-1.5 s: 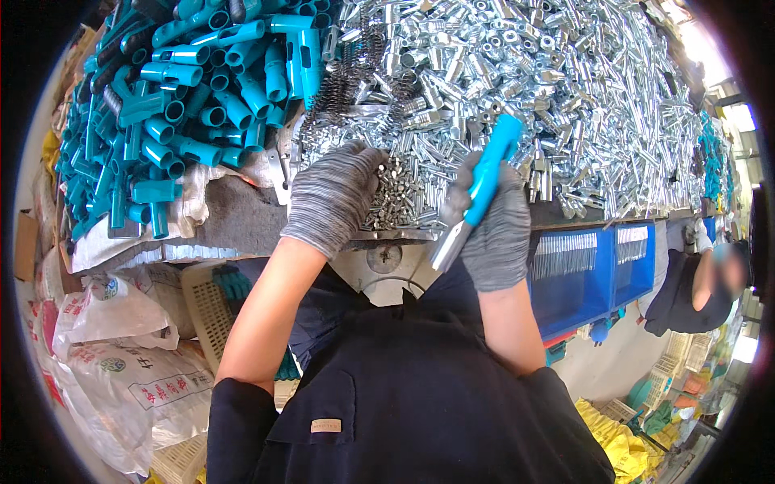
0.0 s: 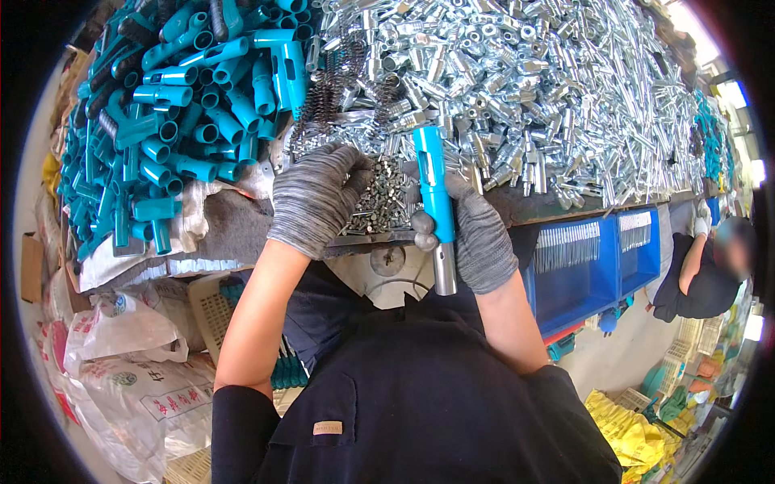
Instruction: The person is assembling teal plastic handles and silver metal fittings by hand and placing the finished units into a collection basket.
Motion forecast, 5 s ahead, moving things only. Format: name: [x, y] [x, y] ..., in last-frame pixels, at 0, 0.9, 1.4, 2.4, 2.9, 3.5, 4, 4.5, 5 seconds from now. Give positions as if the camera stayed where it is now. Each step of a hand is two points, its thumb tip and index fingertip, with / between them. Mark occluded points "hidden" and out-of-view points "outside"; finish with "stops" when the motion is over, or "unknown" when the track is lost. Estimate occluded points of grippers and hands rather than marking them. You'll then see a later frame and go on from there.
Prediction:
teal plastic housing with metal barrel: [435, 194] [449, 194] [492, 170] [488, 177] [488, 170] [470, 181] [451, 219] [469, 222] [423, 281]
black plastic grip sleeve: hidden hidden hidden outside outside [420, 194] [399, 207] [404, 210] [397, 249]
left hand: [364, 177]/[360, 166] [445, 205]/[436, 192] [470, 190]/[435, 178] outside outside [383, 228]/[396, 200] [391, 259]/[355, 193] [395, 232]/[392, 193] [400, 221]/[389, 202]
right hand: [452, 173]/[411, 176] [480, 181]/[409, 183] [523, 168]/[458, 167] [518, 177]/[461, 184] [519, 177]/[461, 173] [484, 191]/[449, 173] [463, 248]/[435, 199] [484, 238]/[444, 213] [419, 259]/[382, 250]

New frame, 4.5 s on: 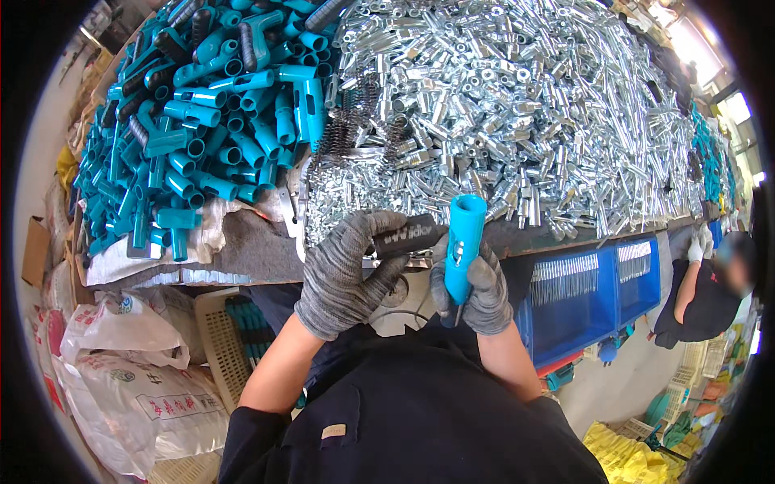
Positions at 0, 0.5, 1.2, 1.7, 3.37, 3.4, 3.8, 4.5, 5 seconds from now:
teal plastic housing with metal barrel: [463, 249] [421, 302] [450, 240] [433, 246] [454, 251] [456, 251] [452, 295] [484, 279] [465, 270]
black plastic grip sleeve: [406, 237] [398, 272] [445, 213] [425, 225] [438, 221] [440, 222] [440, 253] [477, 237] [454, 228]
teal pistol handle with black grip: [257, 36] [257, 36] [257, 36] [257, 36] [406, 147] [409, 144] [458, 115] [448, 130] [414, 151]
dark coil spring: hidden hidden [334, 110] [411, 192] hidden hidden hidden hidden hidden
left hand: [397, 257]/[395, 222] [401, 247]/[393, 230] [335, 89]/[327, 87] [423, 188]/[403, 187] [406, 169]/[383, 123] [413, 161]/[386, 112] [459, 171]/[436, 115] [411, 66]/[434, 93] [429, 88]/[449, 105]
right hand: [475, 263]/[441, 242] [417, 281]/[384, 274] [450, 221]/[436, 217] [419, 244]/[429, 221] [433, 242]/[443, 216] [433, 240]/[443, 215] [476, 252]/[399, 270] [489, 237]/[436, 251] [464, 235]/[434, 236]

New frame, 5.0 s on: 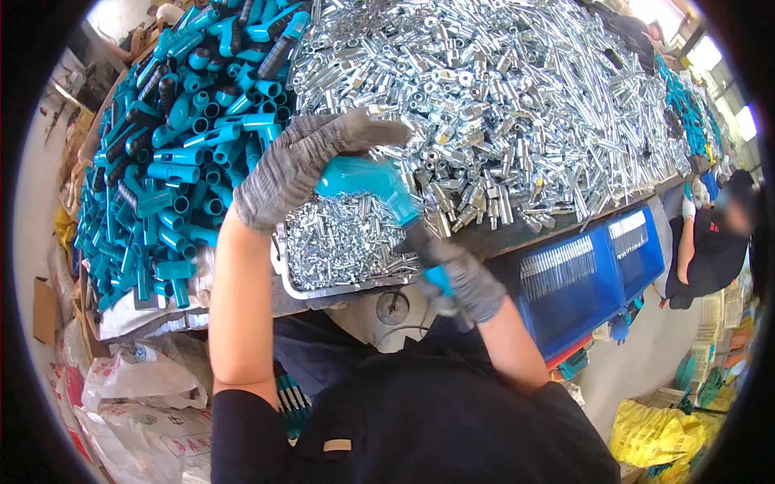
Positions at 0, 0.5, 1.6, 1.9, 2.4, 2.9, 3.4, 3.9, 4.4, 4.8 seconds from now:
teal plastic housing with metal barrel: [437, 280] [411, 323] [502, 249] [509, 249] [487, 257] [487, 252] [494, 255] [494, 249] [487, 264] [437, 333]
black plastic grip sleeve: [420, 242] [381, 292] [557, 263] [554, 268] [542, 256] [531, 251] [538, 254] [540, 246] [541, 239] [479, 328]
teal pistol handle with black grip: [366, 179] [334, 232] [595, 277] [591, 285] [587, 254] [562, 252] [570, 255] [571, 248] [588, 213] [559, 320]
silver threaded nozzle fitting: hidden hidden hidden [393, 146] [395, 259] [381, 253] [395, 256] [395, 256] [406, 299] [394, 336]
left hand: [358, 122]/[386, 130] [390, 150]/[407, 145] [398, 138]/[374, 132] [410, 160]/[393, 144] [388, 251]/[387, 267] [402, 268]/[395, 228] [413, 274]/[403, 240] [419, 258]/[409, 236] [422, 317]/[434, 317] [415, 345]/[424, 335]
right hand: [428, 247]/[405, 253] [410, 306]/[392, 293] [511, 244]/[468, 220] [479, 245]/[470, 216] [441, 265]/[438, 249] [452, 252]/[442, 237] [459, 251]/[448, 238] [460, 250]/[452, 236] [434, 285]/[442, 263] [479, 328]/[462, 305]

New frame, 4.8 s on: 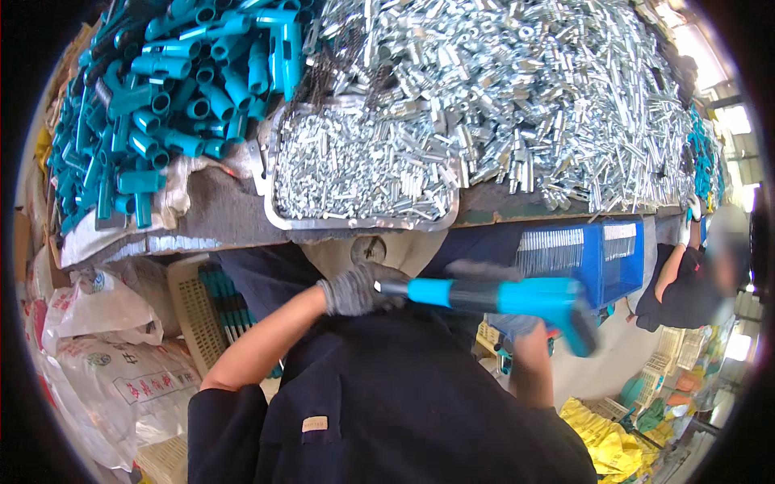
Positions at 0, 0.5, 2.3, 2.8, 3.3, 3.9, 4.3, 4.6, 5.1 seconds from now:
teal plastic housing with metal barrel: [429, 292] [371, 258] hidden [204, 333] hidden hidden hidden hidden hidden
black plastic grip sleeve: [475, 295] [382, 261] hidden [196, 343] hidden hidden hidden hidden hidden
teal pistol handle with black grip: [557, 305] [403, 266] hidden [169, 348] [211, 358] hidden hidden hidden hidden
silver threaded nozzle fitting: [380, 287] [357, 254] hidden [213, 321] hidden hidden hidden hidden hidden
left hand: [400, 301]/[410, 291] [343, 248]/[339, 227] [407, 293]/[394, 281] [160, 347]/[180, 325] [194, 356]/[198, 352] [240, 299]/[237, 295] [217, 278]/[204, 281] [203, 239]/[168, 200] [273, 183]/[256, 157]
right hand: [480, 297]/[461, 266] [399, 275]/[408, 263] [401, 245]/[386, 251] [376, 232]/[361, 224] [402, 233]/[384, 231] [428, 236]/[412, 233] [359, 281]/[353, 274] [406, 137]/[414, 118] outside

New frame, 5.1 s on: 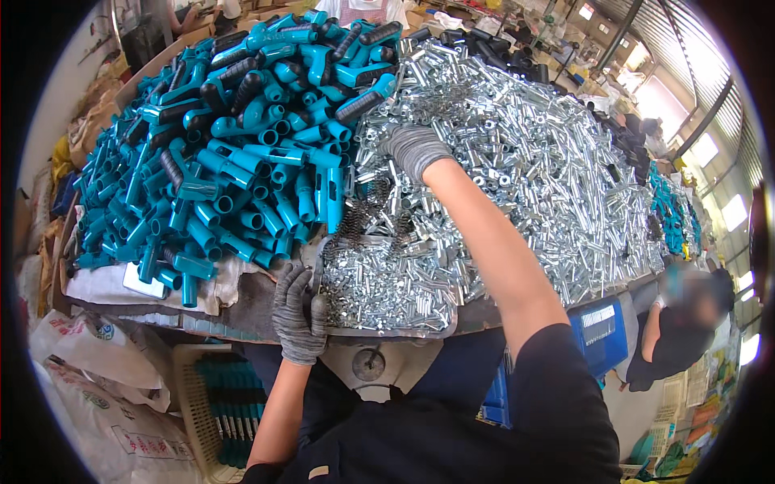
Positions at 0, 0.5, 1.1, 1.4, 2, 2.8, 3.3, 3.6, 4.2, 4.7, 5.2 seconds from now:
silver slotted metal barrel: hidden [335, 231] [306, 293] [306, 292] [355, 306] [289, 292] [278, 294] [294, 296] [379, 353] [265, 276] [257, 279]
silver inner metal tube: hidden hidden hidden [400, 132] [377, 282] [288, 274] [277, 273] [303, 279] [406, 350] [265, 251] [259, 252]
left hand: [320, 295]/[307, 273] [327, 288]/[302, 261] [318, 296]/[310, 288] [320, 293]/[311, 284] [369, 312]/[362, 292] [293, 293]/[291, 287] [275, 293]/[285, 290] [299, 299]/[300, 296] [383, 364]/[388, 327] [268, 274]/[273, 275] [257, 275]/[254, 273]
right hand: [393, 144]/[388, 138] [335, 223]/[339, 201] [406, 139]/[407, 137] [399, 124]/[400, 114] [375, 290]/[370, 276] [379, 143]/[400, 115] [376, 147]/[392, 130] [366, 256]/[356, 238] [403, 360]/[396, 337] [512, 342]/[498, 347] [490, 354]/[490, 356]

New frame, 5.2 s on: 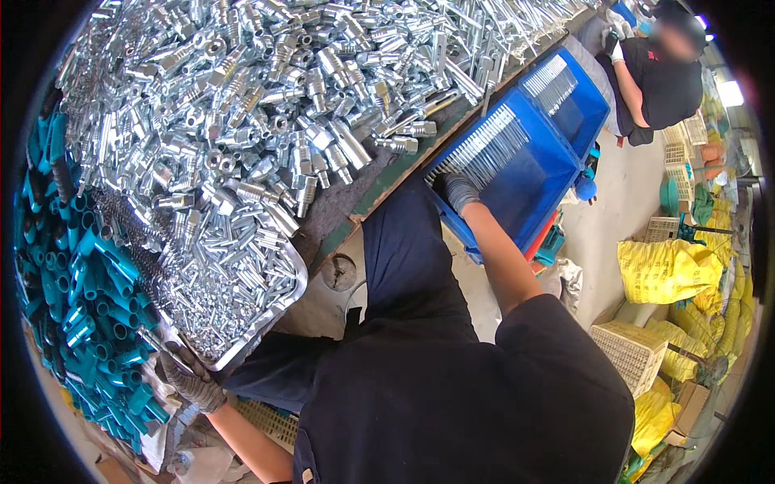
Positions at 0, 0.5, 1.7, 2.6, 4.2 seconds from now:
thin steel piston rod: hidden [468, 178] [478, 197] [469, 242] [465, 249]
right hand: [438, 186]/[441, 186] [467, 190]/[464, 192] [467, 206]/[466, 210] [475, 246]/[477, 245] [482, 188]/[473, 180]

